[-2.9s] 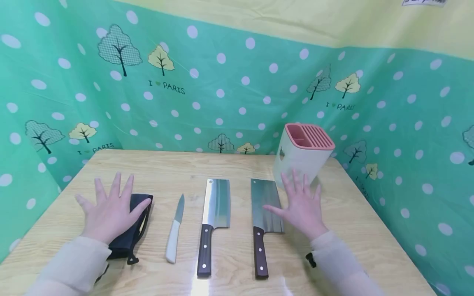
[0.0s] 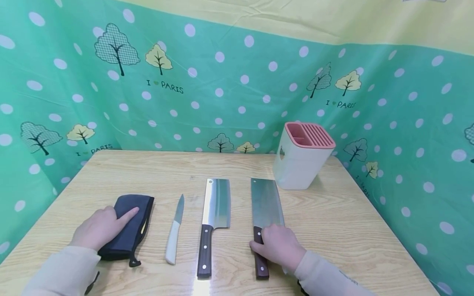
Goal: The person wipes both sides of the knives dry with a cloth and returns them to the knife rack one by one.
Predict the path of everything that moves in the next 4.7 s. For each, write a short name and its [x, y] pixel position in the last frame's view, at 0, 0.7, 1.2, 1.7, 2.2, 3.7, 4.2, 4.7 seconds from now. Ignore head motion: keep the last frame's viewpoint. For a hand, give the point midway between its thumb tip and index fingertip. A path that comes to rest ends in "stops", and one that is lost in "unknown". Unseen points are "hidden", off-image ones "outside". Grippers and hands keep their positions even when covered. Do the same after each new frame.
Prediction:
dark navy folded cloth: [127, 228] [133, 226] [132, 226] [134, 226] [134, 225] [156, 210] [160, 206] [178, 203]
cleaver with dark brown handle: [265, 217] [268, 217] [271, 214] [271, 209] [274, 206] [269, 199] [262, 197] [252, 197]
left hand: [117, 215] [120, 211] [120, 212] [123, 210] [126, 209] [157, 192] [162, 187] [180, 186]
right hand: [258, 249] [264, 250] [270, 246] [276, 240] [280, 233] [281, 224] [278, 225] [269, 226]

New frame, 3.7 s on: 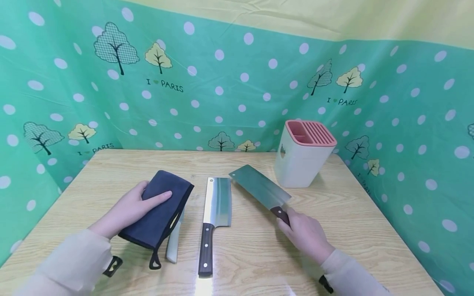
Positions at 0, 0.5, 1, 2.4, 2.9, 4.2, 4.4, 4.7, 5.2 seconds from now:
dark navy folded cloth: [156, 209] [160, 205] [178, 202] [212, 202] [218, 198] [215, 198] [212, 198] [208, 198] [201, 198]
cleaver with dark brown handle: [269, 197] [262, 196] [252, 195] [222, 205] [214, 207] stops
left hand: [157, 191] [162, 186] [180, 185] [216, 187] [221, 183] [216, 183] [213, 182] [208, 183] [200, 182]
right hand: [281, 222] [278, 224] [269, 224] [247, 227] [241, 226] [242, 227] stops

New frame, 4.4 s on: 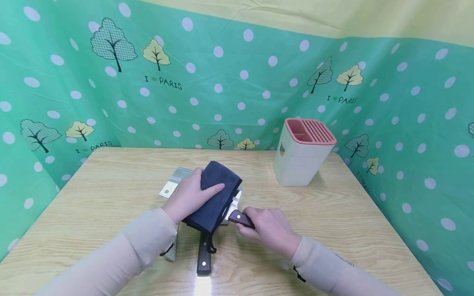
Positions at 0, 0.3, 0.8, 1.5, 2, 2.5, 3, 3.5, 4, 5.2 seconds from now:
dark navy folded cloth: [211, 197] [206, 197] [200, 197] [196, 196] [191, 195] [187, 194] [184, 193] [180, 191] [178, 191] [177, 192]
left hand: [212, 181] [207, 181] [199, 180] [195, 180] [190, 179] [185, 179] [179, 177] [176, 175] [173, 175] [170, 171]
right hand: [242, 226] [242, 227] [243, 229] [244, 229] [244, 230] [246, 230] [248, 232] stops

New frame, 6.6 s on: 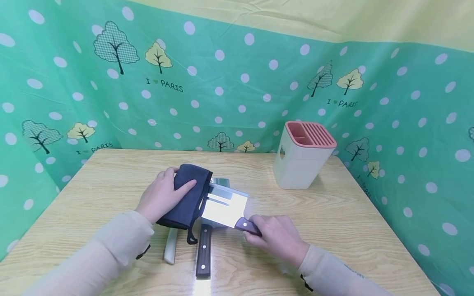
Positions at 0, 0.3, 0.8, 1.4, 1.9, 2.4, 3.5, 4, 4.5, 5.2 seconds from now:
dark navy folded cloth: [186, 197] [187, 198] [189, 198] [192, 199] [194, 200] [197, 201] [204, 203] [207, 204] [210, 204] [215, 207]
cleaver with dark brown handle: [220, 209] [220, 210] [219, 210] [218, 210] [218, 210] [217, 211] [215, 213] [214, 214] [213, 215] [211, 216]
left hand: [180, 175] [182, 177] [185, 177] [189, 178] [192, 179] [194, 179] [203, 181] [206, 182] [211, 183] [216, 186]

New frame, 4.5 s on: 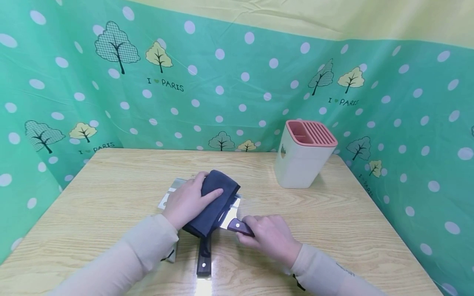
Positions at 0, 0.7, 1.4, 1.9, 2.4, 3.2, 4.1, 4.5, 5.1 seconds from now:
dark navy folded cloth: [211, 203] [215, 206] [221, 209] [223, 211] [221, 208] [216, 206] [212, 204] [210, 204] [205, 202]
left hand: [212, 182] [217, 185] [224, 188] [226, 191] [224, 187] [219, 185] [214, 183] [210, 182] [206, 181]

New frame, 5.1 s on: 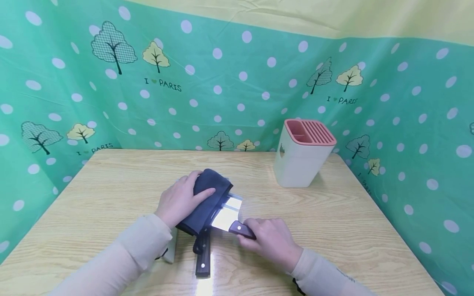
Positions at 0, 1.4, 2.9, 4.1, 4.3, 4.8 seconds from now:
dark navy folded cloth: [204, 202] [194, 200] [182, 196] [176, 196] [175, 196] [168, 193]
cleaver with dark brown handle: [216, 214] [216, 213] [218, 212] [226, 206] [228, 203] [232, 198]
left hand: [205, 181] [191, 185] [177, 180] [165, 176] [168, 177] [153, 174]
right hand: [242, 238] [244, 238] [246, 240] [253, 233] [254, 231] [255, 226]

